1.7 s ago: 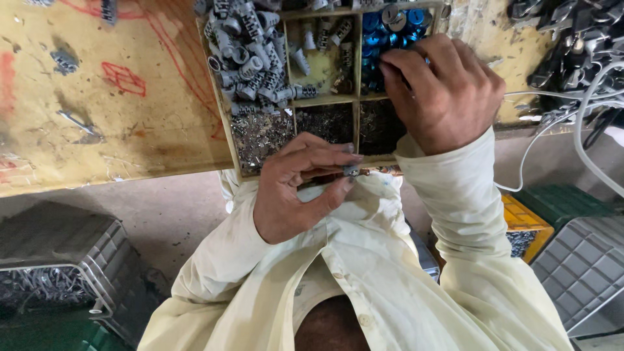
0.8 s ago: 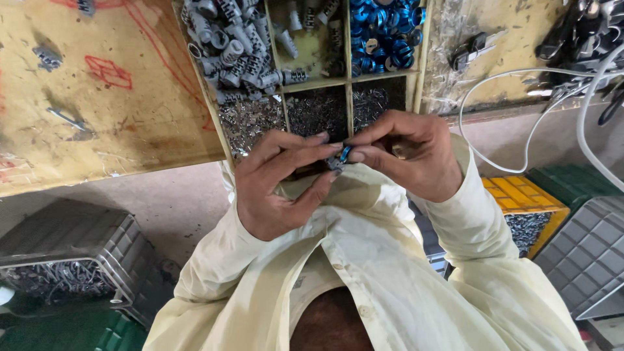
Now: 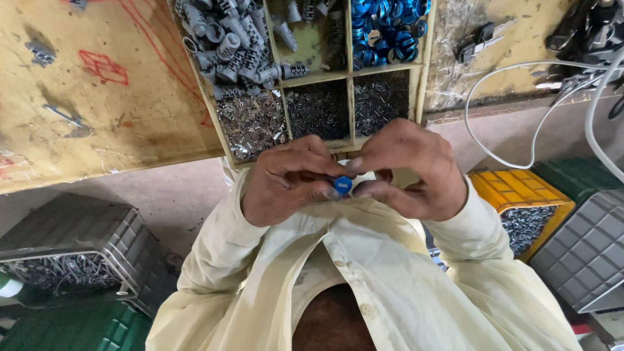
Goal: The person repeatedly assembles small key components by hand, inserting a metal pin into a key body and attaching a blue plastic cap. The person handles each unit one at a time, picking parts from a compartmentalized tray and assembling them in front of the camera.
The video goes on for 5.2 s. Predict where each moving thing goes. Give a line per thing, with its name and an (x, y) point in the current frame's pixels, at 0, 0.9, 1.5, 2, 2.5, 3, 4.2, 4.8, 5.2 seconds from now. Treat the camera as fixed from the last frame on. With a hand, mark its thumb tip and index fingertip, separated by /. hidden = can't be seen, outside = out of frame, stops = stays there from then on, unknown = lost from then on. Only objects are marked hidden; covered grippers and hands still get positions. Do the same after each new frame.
grey lock cylinder: (337, 183) hidden hidden hidden (359, 163) (347, 158) outside (519, 5) (519, 5)
blue cap: (342, 184) (338, 161) (341, 162) (346, 164) (362, 162) (357, 159) hidden (509, 20) (509, 20)
black-headed keys on a ring: (476, 42) (476, 42) (476, 42) (476, 42) (475, 51) (381, 146) (501, 22) (488, 47) (488, 47)
small metal shutter piece: hidden hidden hidden hidden hidden hidden hidden (287, 176) (294, 156)
left hand: (331, 197)/(342, 174) (329, 158)/(325, 147) (350, 159)/(329, 159) (359, 164)/(337, 154) (368, 172)/(367, 148) (353, 166)/(353, 143) (288, 146)/(277, 135) (284, 179)/(270, 174) (286, 167)/(285, 155)
right hand: (359, 189)/(362, 164) (340, 170)/(355, 145) (339, 168)/(368, 146) (346, 174)/(375, 150) (509, 49)/(508, 30) (395, 151)/(427, 122) (484, 57)/(504, 29) (335, 133)/(342, 118) (335, 141)/(328, 128)

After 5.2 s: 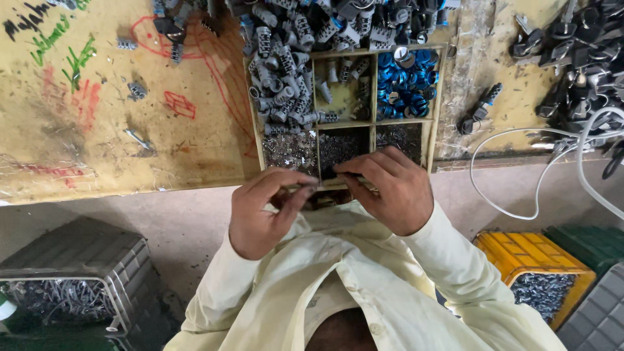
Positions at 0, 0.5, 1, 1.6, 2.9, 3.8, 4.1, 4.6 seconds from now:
small metal shutter piece: (314, 187) (338, 180) (350, 189) hidden (337, 200) (368, 186) (366, 184) (326, 200)
left hand: (306, 195)/(307, 185) (325, 184)/(329, 173) (340, 192)/(345, 174) (286, 169)/(280, 155) (335, 211)/(338, 200) (359, 187)/(371, 186) (354, 188)/(368, 185) (323, 212)/(325, 201)
right hand: (348, 178)/(343, 166) (356, 183)/(355, 173) (363, 194)/(360, 187) (348, 182)/(355, 174) (382, 163)/(383, 159) (376, 189)/(387, 186) (375, 187)/(386, 182) (346, 208)/(340, 200)

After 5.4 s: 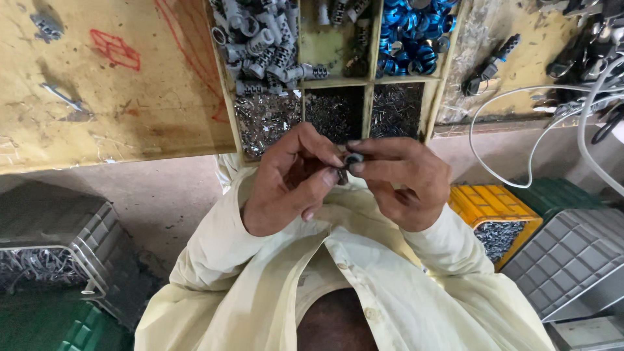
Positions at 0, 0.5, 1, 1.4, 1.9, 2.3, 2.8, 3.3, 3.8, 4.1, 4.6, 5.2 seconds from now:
grey lock cylinder: (512, 42) (512, 42) (512, 42) (512, 42) (512, 42) (512, 42) (512, 42) (512, 42) (525, 50) (383, 117) (404, 133) (378, 111)
blue cap: (502, 56) (502, 56) (502, 56) (502, 56) (502, 56) (502, 56) (502, 56) (502, 56) (514, 59) (400, 129) (405, 144) (382, 127)
black-headed keys on a ring: (481, 77) (481, 77) (481, 77) (481, 77) (481, 77) (481, 77) (481, 77) (481, 77) (490, 80) (410, 152) (394, 171) (382, 164)
grey lock cylinder: (354, 162) (342, 167) (369, 183) (331, 157) (358, 168) (353, 178) (349, 160) (363, 202) (381, 174) (379, 181) (344, 184) hidden
blue cap: hidden hidden hidden hidden hidden (367, 174) (364, 159) (373, 204) (393, 179) (389, 184) (352, 187) hidden
left hand: (328, 175)/(328, 165) (330, 179)/(317, 163) (359, 198)/(358, 172) (326, 180)/(330, 157) (351, 185)/(364, 157) (341, 189)/(358, 167) (340, 173)/(350, 144) (366, 221)/(373, 191) (384, 191)/(393, 165) (375, 189)/(385, 166) (343, 198)/(350, 181) (347, 193)/(350, 182)
right hand: (367, 170)/(362, 166) (353, 163)/(355, 155) (352, 188)/(369, 182) (405, 61)/(415, 56) (408, 61)/(426, 62) (368, 177)/(389, 165) (372, 165)/(378, 149) (386, 206)/(388, 189) (493, 99)/(513, 66) (420, 177)/(448, 157) (378, 196)/(399, 195) (399, 195)/(397, 182)

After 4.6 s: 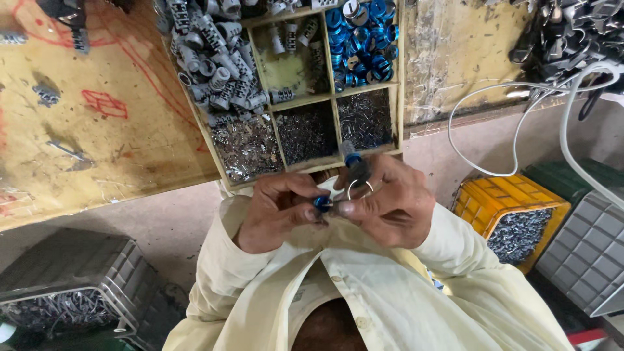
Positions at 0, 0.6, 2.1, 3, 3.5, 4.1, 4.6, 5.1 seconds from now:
grey lock cylinder: (348, 149) (314, 135) hidden hidden hidden hidden hidden hidden
blue cap: (353, 159) (324, 148) hidden hidden hidden hidden hidden hidden
black-headed keys on a ring: (355, 184) (339, 179) hidden hidden hidden hidden hidden hidden
small metal shutter piece: hidden hidden hidden (247, 167) (288, 194) (308, 193) stops
left hand: (313, 216)/(319, 199) (318, 211)/(321, 199) (247, 175)/(238, 166) (239, 178)/(236, 166) (280, 200)/(278, 185) (297, 200)/(300, 186) (297, 209)/(297, 195) (297, 208)/(298, 193)
right hand: (338, 210)/(349, 208) (350, 209)/(344, 197) (306, 173)/(304, 162) (301, 176)/(299, 165) (313, 196)/(313, 181) (323, 199)/(322, 191) stops

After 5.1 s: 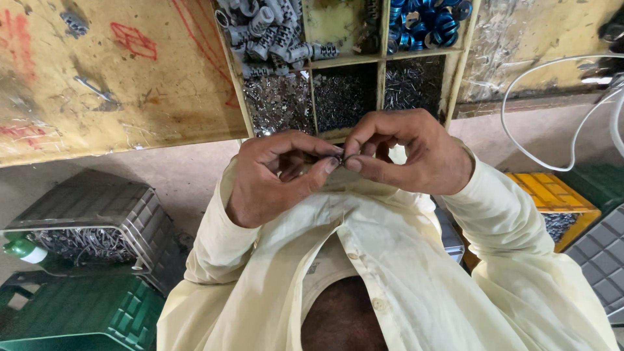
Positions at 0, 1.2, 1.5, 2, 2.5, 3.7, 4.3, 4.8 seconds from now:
small metal shutter piece: (341, 159) (340, 152) (344, 151) (339, 152) (369, 158) (399, 138) (410, 135) hidden
left hand: (327, 170)/(330, 154) (326, 158)/(330, 145) (334, 159)/(333, 145) (334, 163)/(332, 147) (360, 170)/(360, 155) (388, 139)/(389, 131) (384, 150)/(391, 132) (293, 142)/(296, 131)
right hand: (355, 167)/(353, 156) (355, 159)/(356, 143) (357, 159)/(359, 140) (390, 106)/(400, 99) (417, 114)/(423, 107) (404, 146)/(431, 141) (447, 155)/(447, 142) (413, 122)/(406, 99)

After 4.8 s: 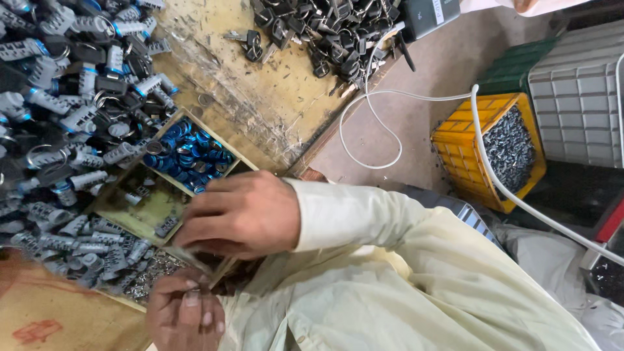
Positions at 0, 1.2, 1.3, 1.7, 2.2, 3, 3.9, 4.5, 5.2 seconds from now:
grey lock cylinder: hidden (211, 263) (221, 262) (206, 279) (201, 282) (192, 286) (210, 281) (219, 267) (216, 252)
blue cap: hidden hidden hidden hidden hidden hidden hidden (208, 258) (216, 248)
left hand: (192, 290)/(190, 281) (192, 292)/(180, 289) (201, 293)/(187, 292) (213, 287)/(194, 289) (209, 289)/(188, 280) (213, 305)/(193, 291) (216, 294)/(206, 279) (217, 284)/(215, 257) (224, 263)/(212, 246)
right hand: (207, 248)/(188, 244) (219, 260)/(199, 254) (228, 255)/(211, 252) (217, 269)/(189, 276) (208, 268)/(187, 263) (228, 276)/(226, 267) (171, 191)/(170, 179) (216, 251)/(216, 249) (234, 243)/(217, 237)

